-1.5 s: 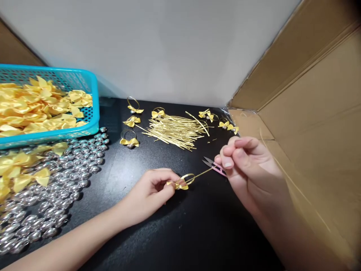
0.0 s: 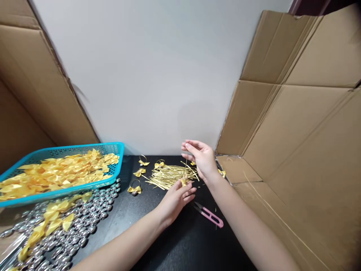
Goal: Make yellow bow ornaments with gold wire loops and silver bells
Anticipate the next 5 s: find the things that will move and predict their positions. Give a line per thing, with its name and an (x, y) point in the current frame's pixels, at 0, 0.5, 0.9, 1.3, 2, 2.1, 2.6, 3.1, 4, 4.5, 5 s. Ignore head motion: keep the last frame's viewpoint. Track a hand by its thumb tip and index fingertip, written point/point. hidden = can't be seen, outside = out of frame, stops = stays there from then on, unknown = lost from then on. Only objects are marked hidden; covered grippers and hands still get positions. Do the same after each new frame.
yellow bow ornament with gold loop: (184, 181) (182, 181) (174, 180) (170, 183) (167, 184) (166, 184) (167, 185) (169, 181) (167, 179) stops
thin gold thread with needle: (186, 164) (186, 163) (179, 176) (175, 180) (174, 184) (174, 184) (182, 180) (169, 202) (168, 190) (172, 187) (168, 190)
left hand: (193, 184)/(189, 178) (185, 182)/(188, 180) (178, 182)/(178, 188) (174, 185)/(177, 189) (171, 184)/(171, 186) (170, 183)/(170, 186) (170, 186)/(168, 188) (172, 180)/(173, 177) (165, 178)/(164, 181) (165, 179)/(163, 183) (166, 181)/(164, 183)
right hand: (184, 144)/(185, 143) (185, 152)/(185, 151) (181, 175)/(177, 175) (176, 181)/(175, 183) (178, 186)/(180, 190) (180, 182)/(182, 187) (195, 180)/(193, 187) (168, 201)/(170, 197) (166, 197)/(168, 211) (172, 192)/(176, 209) (168, 199)/(178, 213)

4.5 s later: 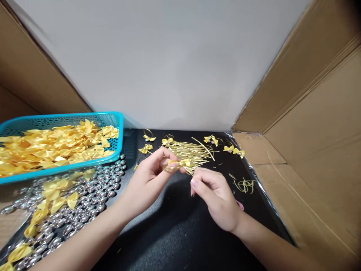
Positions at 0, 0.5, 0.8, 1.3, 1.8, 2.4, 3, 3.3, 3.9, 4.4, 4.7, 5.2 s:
yellow bow ornament with gold loop: (179, 164) (180, 164) (179, 169) (181, 167) (172, 161) (173, 163) (184, 169) (188, 171) (192, 172) (190, 177) (189, 175) (184, 170)
thin gold thread with needle: (190, 174) (185, 177) (187, 179) (191, 178) (211, 163) (187, 170) (181, 186) (184, 189) (188, 189) (185, 193) (189, 180) (194, 169)
left hand: (180, 163)/(177, 167) (182, 165)/(179, 168) (182, 168)/(177, 169) (179, 164)/(176, 170) (172, 161)/(168, 161) (174, 162)/(171, 163) (184, 169)/(181, 171) (187, 172)/(184, 173) (190, 176)/(191, 174) (190, 179)/(190, 179) (189, 172)/(187, 177) (185, 167)/(182, 171)
right hand: (191, 180)/(197, 201) (187, 189)/(201, 207) (192, 188)/(212, 203) (193, 183)/(207, 199) (227, 166)/(230, 176) (200, 172)/(208, 165) (182, 183)/(188, 174) (187, 177)/(197, 176) (188, 177)/(202, 176) (185, 179)/(202, 180) (182, 185)/(193, 171) (199, 171)/(201, 166)

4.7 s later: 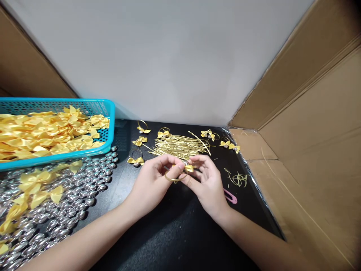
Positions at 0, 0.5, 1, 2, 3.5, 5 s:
yellow bow ornament with gold loop: (186, 169) (181, 163) (177, 158) (185, 168) (188, 183) (186, 176)
thin gold thread with needle: (185, 174) (191, 162) (176, 172) (184, 176) (192, 169) (195, 170)
left hand: (186, 165)/(184, 171) (182, 160)/(178, 164) (178, 156)/(174, 161) (179, 169)/(180, 172) (188, 177)/(186, 182) (184, 171)/(181, 177)
right hand: (178, 178)/(190, 165) (195, 165)/(198, 160) (178, 177)/(177, 183) (184, 174)/(183, 181) (193, 162)/(194, 168) (196, 170)/(195, 171)

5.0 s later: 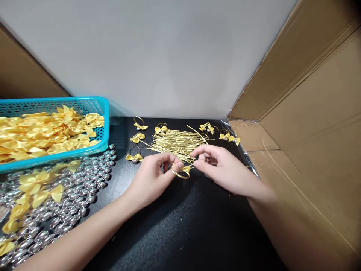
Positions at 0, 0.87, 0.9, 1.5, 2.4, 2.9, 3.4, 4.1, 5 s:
yellow bow ornament with gold loop: (184, 170) (182, 163) (182, 163) (185, 182) (179, 160) (182, 164) (181, 169) stops
thin gold thread with needle: (192, 163) (189, 163) (189, 162) (189, 170) (184, 164) (193, 165) (189, 172) (194, 175) (195, 178)
left hand: (182, 165)/(180, 171) (180, 161)/(178, 167) (180, 161)/(178, 166) (185, 175)/(184, 182) (177, 158)/(176, 163) (179, 162)/(178, 167) (181, 164)/(180, 168) (185, 169)/(184, 174) (192, 175)/(190, 172)
right hand: (194, 163)/(192, 164) (190, 160)/(195, 170) (189, 161)/(195, 171) (189, 162)/(193, 173) (188, 163)/(185, 169) (195, 150)/(191, 150) (189, 162)/(187, 168) (184, 168)/(183, 169) (186, 167)/(186, 169)

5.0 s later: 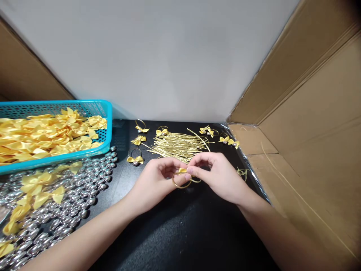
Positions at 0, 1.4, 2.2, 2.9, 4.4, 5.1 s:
yellow bow ornament with gold loop: (182, 172) (170, 154) (177, 159) (187, 176) (184, 161) (185, 160)
thin gold thread with needle: (195, 181) (189, 154) (207, 142) (199, 174) (189, 174) (196, 176)
left hand: (193, 177)/(190, 174) (176, 153)/(171, 154) (181, 163)/(178, 158) (186, 170)/(185, 164) (183, 161)/(180, 159) (186, 167)/(185, 163)
right hand: (186, 169)/(187, 172) (207, 156)/(202, 154) (232, 131)/(228, 129) (196, 158)/(198, 158) (185, 167)/(189, 169) (182, 169)/(186, 169)

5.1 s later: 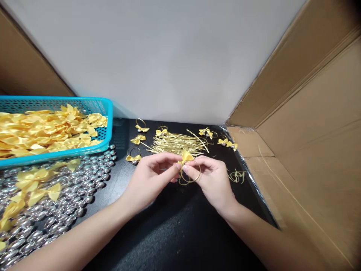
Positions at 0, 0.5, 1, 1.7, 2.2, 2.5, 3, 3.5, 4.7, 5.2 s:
yellow bow ornament with gold loop: (185, 160) (184, 161) (184, 161) (182, 160) (181, 161) (182, 168) (186, 179) (185, 173) (186, 181) (183, 166)
thin gold thread with needle: (195, 176) (189, 174) (182, 176) (177, 175) (177, 179) (183, 171) (183, 172) (185, 167) (182, 171) (187, 166)
left hand: (186, 166)/(185, 163) (185, 162)/(184, 168) (183, 163)/(181, 168) (182, 160)/(180, 164) (180, 162)/(179, 166) (180, 166)/(180, 171) (186, 176)/(181, 187) (185, 171)/(183, 179) (185, 180)/(184, 188) (180, 167)/(180, 171)
right hand: (181, 169)/(186, 169) (179, 171)/(186, 167) (185, 168)/(187, 175) (185, 169)/(182, 169) (182, 174)/(182, 178) (186, 169)/(189, 173) (184, 170)/(185, 176) (186, 166)/(186, 171) (185, 170)/(185, 176) (189, 164)/(189, 169)

